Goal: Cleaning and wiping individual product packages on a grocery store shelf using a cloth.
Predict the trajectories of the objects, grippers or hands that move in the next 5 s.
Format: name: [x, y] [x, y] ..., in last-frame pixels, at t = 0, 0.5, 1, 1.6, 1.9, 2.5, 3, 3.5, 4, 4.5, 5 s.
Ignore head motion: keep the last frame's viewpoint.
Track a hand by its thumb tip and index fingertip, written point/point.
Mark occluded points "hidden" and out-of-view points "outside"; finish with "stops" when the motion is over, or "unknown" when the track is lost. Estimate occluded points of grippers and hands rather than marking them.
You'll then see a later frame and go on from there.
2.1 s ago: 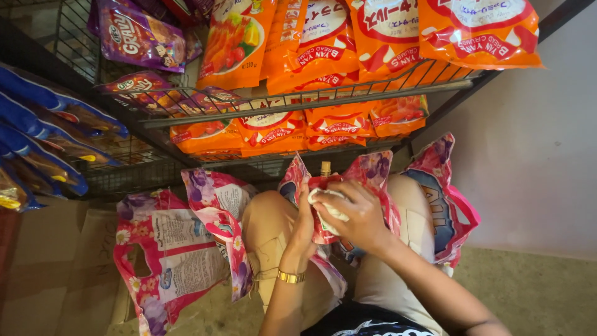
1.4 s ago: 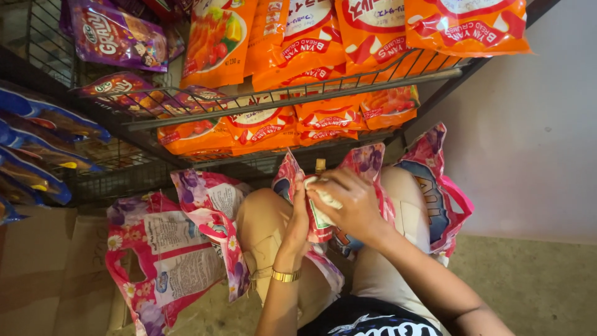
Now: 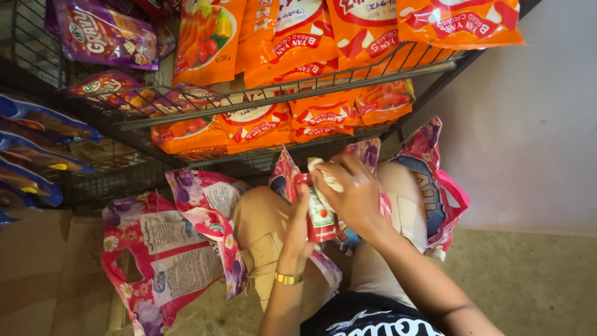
red Heinz ketchup pouch: [319, 207] [294, 186] [298, 190] [315, 198] [308, 197] [317, 209] [308, 207] [308, 212] [292, 207] [274, 206] [298, 181]
white cloth: [326, 181] [323, 225] [333, 211] [330, 197] [320, 208] [318, 204] [335, 201] [316, 205] [325, 219] [330, 235] [340, 201]
left hand: [300, 189]/[318, 182] [271, 176]/[295, 171] [282, 175]/[289, 170] [297, 177]/[304, 164] [292, 176]/[315, 163] [303, 185]/[326, 173] [288, 180]/[319, 167] [287, 176]/[318, 168] [257, 174]/[295, 163] [237, 175]/[275, 161] [224, 94]/[240, 80]
right hand: [316, 174]/[321, 166] [310, 221]/[311, 211] [320, 209]/[320, 200] [316, 188]/[315, 174] [310, 207]/[309, 196] [306, 203]/[305, 192] [326, 194]/[328, 185] [304, 206]/[303, 198] [313, 215]/[316, 206] [310, 231]/[311, 220] [319, 186]/[320, 190]

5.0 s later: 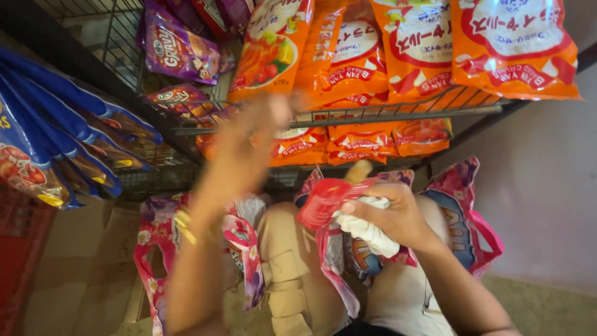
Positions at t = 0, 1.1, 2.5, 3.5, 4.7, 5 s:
red Heinz ketchup pouch: [328, 201] [350, 196] [343, 202] [349, 190] [372, 32] [372, 32]
white cloth: [368, 227] [383, 226] [377, 231] [379, 225] [335, 42] [263, 50]
bunch of purple gravy packets: [181, 51] [172, 35] [197, 59] [192, 48] [191, 26] [190, 21]
purple gravy packet: hidden hidden hidden [214, 71] [214, 71] [218, 59]
left hand: [279, 115]/[293, 102] [234, 53]/[236, 45] [175, 52]/[166, 49] [160, 19]/[153, 18] outside outside
right hand: [349, 208]/[348, 213] [368, 208]/[368, 215] [363, 213]/[363, 219] [366, 204]/[364, 207] [260, 50]/[258, 50] [227, 71]/[231, 71]

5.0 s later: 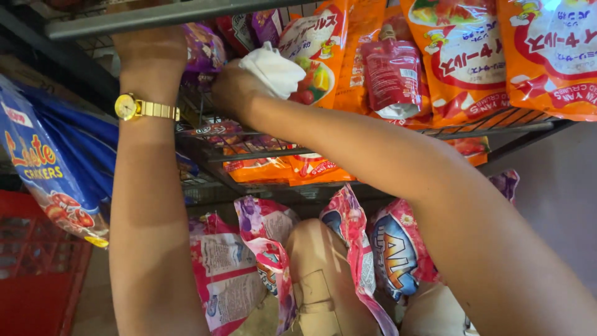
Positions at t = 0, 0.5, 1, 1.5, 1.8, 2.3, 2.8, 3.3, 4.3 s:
red Heinz ketchup pouch: [393, 77] [393, 77] [393, 77] [393, 77] [393, 77] [393, 77] [393, 77] [393, 77] [386, 45]
white cloth: [273, 71] [317, 22] [359, 16] [278, 75] [270, 98] [291, 78] [287, 75] [295, 74] [469, 150]
bunch of purple gravy packets: [201, 49] [198, 42] [219, 75] [215, 71] [203, 66] [195, 51] [199, 51] [204, 45] [215, 70]
purple gravy packet: [230, 86] [238, 64] [247, 37] [237, 35] [216, 42] [210, 43] [219, 43] [221, 40] [223, 52]
left hand: [160, 11]/[164, 10] [154, 2]/[156, 12] [184, 21]/[191, 4] [189, 34]/[182, 14] [181, 43]/[172, 26] [173, 37]/[166, 20] [192, 41]/[175, 44] [202, 55]/[178, 28] [387, 40]/[356, 24]
right hand: [238, 95]/[242, 94] [259, 58]/[270, 61] [276, 34]/[278, 15] [247, 31]/[257, 29] [231, 63]/[239, 49] [237, 81]/[234, 74] [234, 81]/[235, 76] [231, 85]/[239, 75] [477, 105]/[471, 107]

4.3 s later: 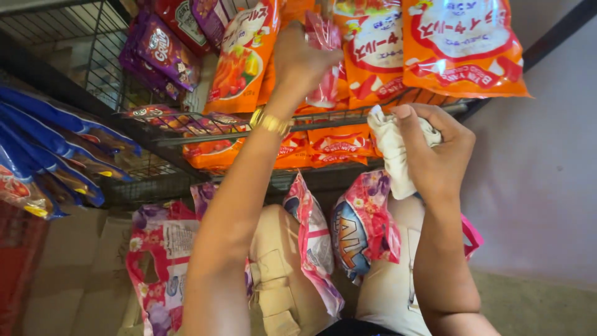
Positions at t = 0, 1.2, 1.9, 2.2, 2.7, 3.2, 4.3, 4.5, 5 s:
red Heinz ketchup pouch: [323, 58] [324, 241] [315, 240] [318, 219] [315, 224] [321, 237] [318, 246] [302, 232] [317, 238]
white cloth: [399, 149] [329, 226] [330, 244] [327, 248] [335, 252] [352, 267] [330, 223] [325, 265] [326, 246]
left hand: [338, 52]/[310, 38] [298, 211]/[320, 201] [295, 214]/[315, 206] [297, 210]/[322, 204] [293, 211]/[327, 209] [305, 209]/[323, 213] [298, 215]/[328, 215] [275, 203]/[313, 193] [297, 214]/[325, 209]
right hand: [401, 109]/[400, 111] [317, 224]/[318, 219] [319, 242]/[319, 235] [316, 249]/[317, 242] [321, 262]/[322, 255] [338, 249]/[336, 238] [319, 219]/[324, 198] [309, 266]/[305, 254] [314, 244]/[314, 235]

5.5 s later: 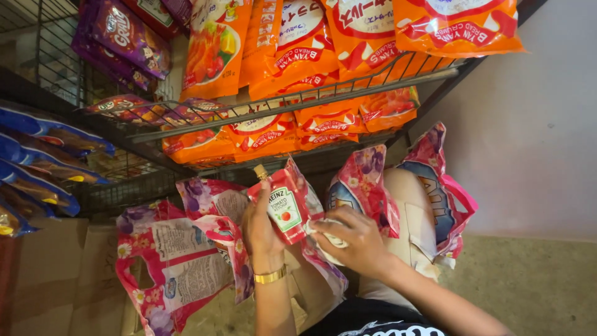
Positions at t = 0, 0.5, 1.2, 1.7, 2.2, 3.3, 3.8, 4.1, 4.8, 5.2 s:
red Heinz ketchup pouch: [284, 207] [290, 203] [290, 203] [283, 202] [277, 205] outside [159, 11] [159, 13] [153, 22] [153, 22]
white cloth: [328, 241] [318, 236] [313, 234] [326, 257] [323, 212] [357, 251] stops
purple gravy packet: [125, 109] [125, 109] [125, 109] [125, 109] [125, 109] [125, 109] [125, 109] [125, 109] [125, 109] [136, 80]
left hand: [264, 184]/[282, 179] [267, 183]/[284, 178] [270, 191]/[282, 186] [261, 192]/[274, 185] [250, 197]/[263, 190] outside outside/[142, 2] outside [131, 58]/[126, 52] [125, 80]/[137, 70]
right hand: [314, 236]/[315, 224] [306, 239]/[308, 227] [306, 239]/[302, 225] [307, 237]/[302, 227] [318, 217]/[316, 208] [337, 238]/[334, 230] stops

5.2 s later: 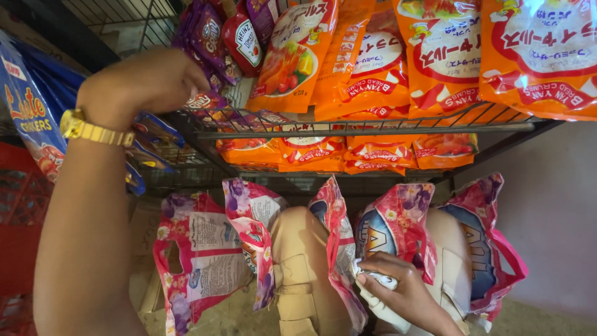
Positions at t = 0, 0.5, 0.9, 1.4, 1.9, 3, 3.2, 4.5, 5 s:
white cloth: [381, 292] [385, 277] [365, 270] [380, 270] [335, 240] [349, 225] [352, 238] [349, 253] [353, 242]
purple gravy packet: [205, 101] [216, 83] [322, 218] [308, 222] [325, 219] [331, 238] [322, 235] [322, 229] [328, 232]
left hand: [190, 92]/[202, 83] [205, 86]/[193, 91] [293, 198]/[295, 195] [314, 223]/[327, 210] [307, 214]/[331, 213] [318, 215]/[341, 208] [305, 201]/[333, 186] [294, 206]/[324, 194] [303, 207]/[332, 195]
right hand: [360, 279]/[360, 269] [372, 264]/[369, 251] [349, 237]/[343, 234] [368, 243]/[361, 234] [313, 253]/[311, 245] [341, 213]/[345, 206] [344, 228]/[350, 220] [338, 246]/[343, 236] [342, 229]/[347, 222]

